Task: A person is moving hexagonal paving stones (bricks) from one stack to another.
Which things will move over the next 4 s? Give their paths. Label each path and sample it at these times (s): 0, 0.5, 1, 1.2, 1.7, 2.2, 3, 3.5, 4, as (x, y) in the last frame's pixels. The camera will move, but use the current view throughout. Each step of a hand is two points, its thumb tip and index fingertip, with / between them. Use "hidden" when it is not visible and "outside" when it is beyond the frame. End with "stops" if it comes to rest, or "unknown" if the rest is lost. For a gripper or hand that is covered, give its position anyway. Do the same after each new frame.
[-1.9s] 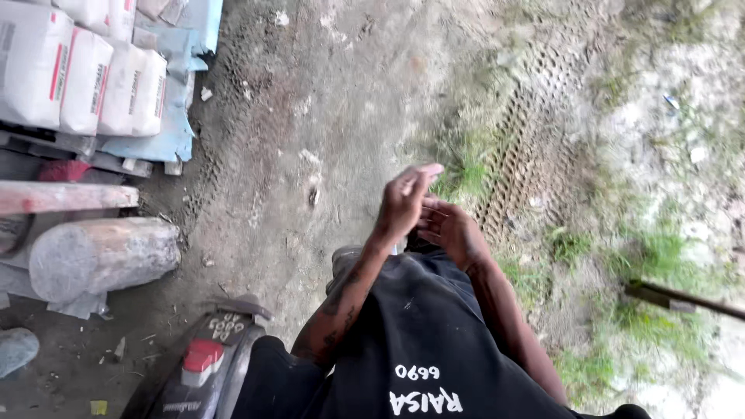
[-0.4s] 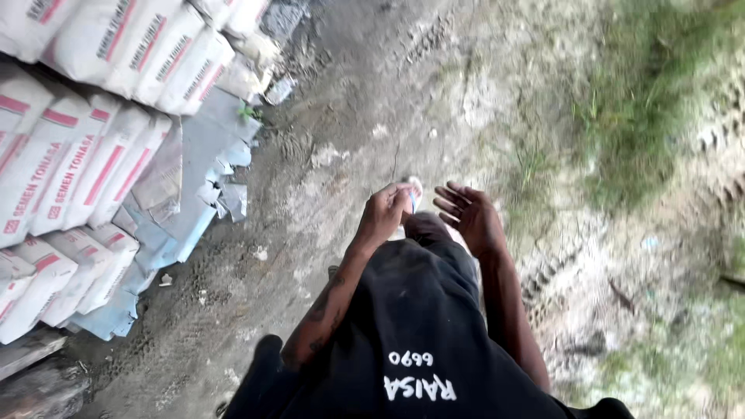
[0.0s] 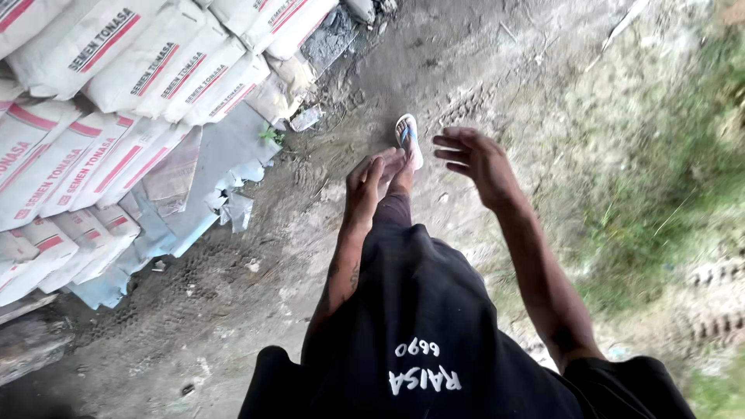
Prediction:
left hand: (383, 153)/(398, 144) outside outside outside outside outside outside outside outside
right hand: (465, 130)/(444, 126) outside outside outside outside outside outside outside outside

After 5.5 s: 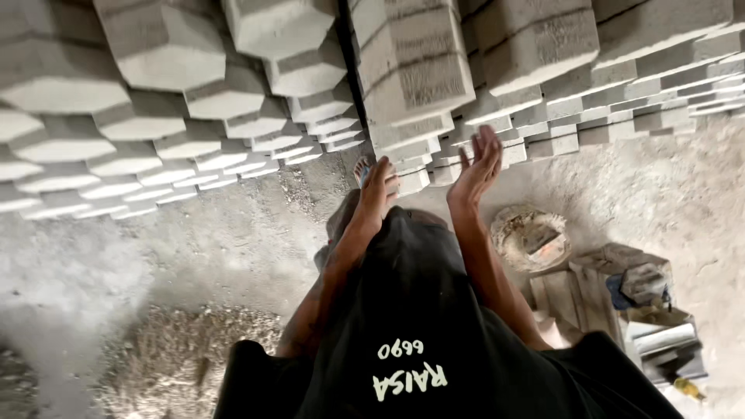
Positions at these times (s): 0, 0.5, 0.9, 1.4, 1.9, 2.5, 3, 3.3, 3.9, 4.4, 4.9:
gray hexagonal paving stone: (420, 91) (420, 91) (415, 94) (416, 112) (419, 194) (410, 313) outside outside outside outside outside
left hand: (386, 160)/(387, 163) (382, 97)/(381, 114) (361, 57)/(372, 86) (347, 89)/(371, 102) (354, 178)/(371, 189) (388, 355)/(399, 334) outside outside outside outside outside
right hand: (496, 140)/(487, 127) (477, 61)/(463, 54) (464, 68)/(463, 65) (469, 77)/(460, 102) (442, 156)/(437, 162) (381, 298)/(396, 292) outside outside outside outside outside

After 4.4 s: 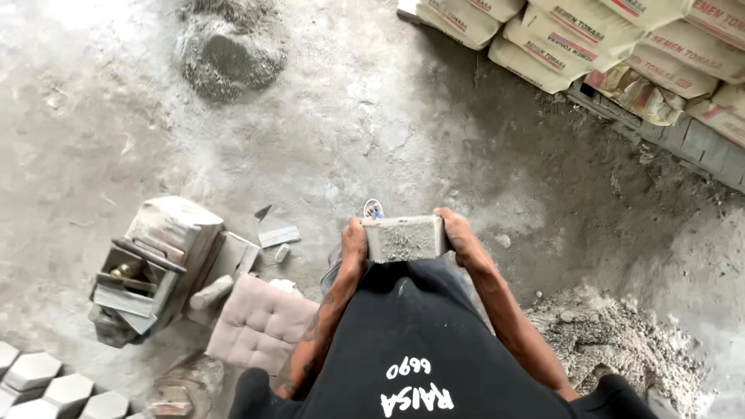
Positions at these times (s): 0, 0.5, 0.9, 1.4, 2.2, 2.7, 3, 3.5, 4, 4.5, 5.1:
gray hexagonal paving stone: (404, 239) (361, 66) outside outside outside outside outside outside outside outside outside
left hand: (355, 216)/(368, 222) (313, 14)/(329, 35) outside outside outside outside outside outside outside outside outside
right hand: (435, 209)/(434, 221) (400, 26)/(397, 48) outside outside outside outside outside outside outside outside outside

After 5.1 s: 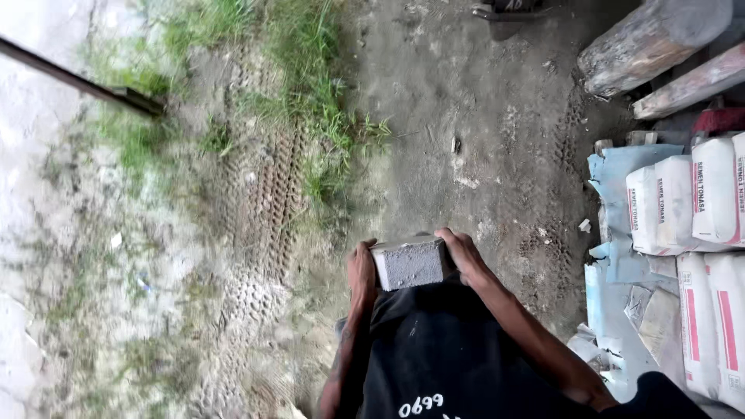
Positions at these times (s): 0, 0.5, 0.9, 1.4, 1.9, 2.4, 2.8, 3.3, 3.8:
gray hexagonal paving stone: (410, 262) (401, 45) outside outside outside outside outside outside outside
left hand: (371, 237)/(382, 236) (367, 9)/(374, 25) outside outside outside outside outside outside outside
right hand: (438, 229)/(440, 245) (426, 9)/(428, 40) outside outside outside outside outside outside outside

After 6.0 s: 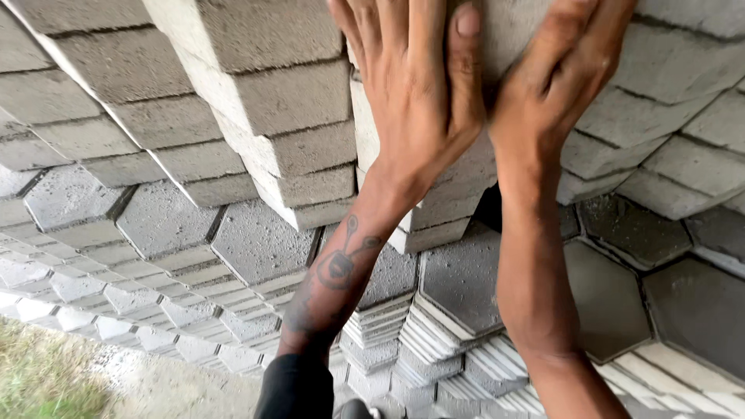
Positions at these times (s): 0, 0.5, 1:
gray hexagonal paving stone: (495, 35) (485, 105) (480, 207)
left hand: (462, 20)/outside (459, 66)/(447, 85) (442, 212)/(411, 136)
right hand: outside (544, 79)/(570, 44) unknown

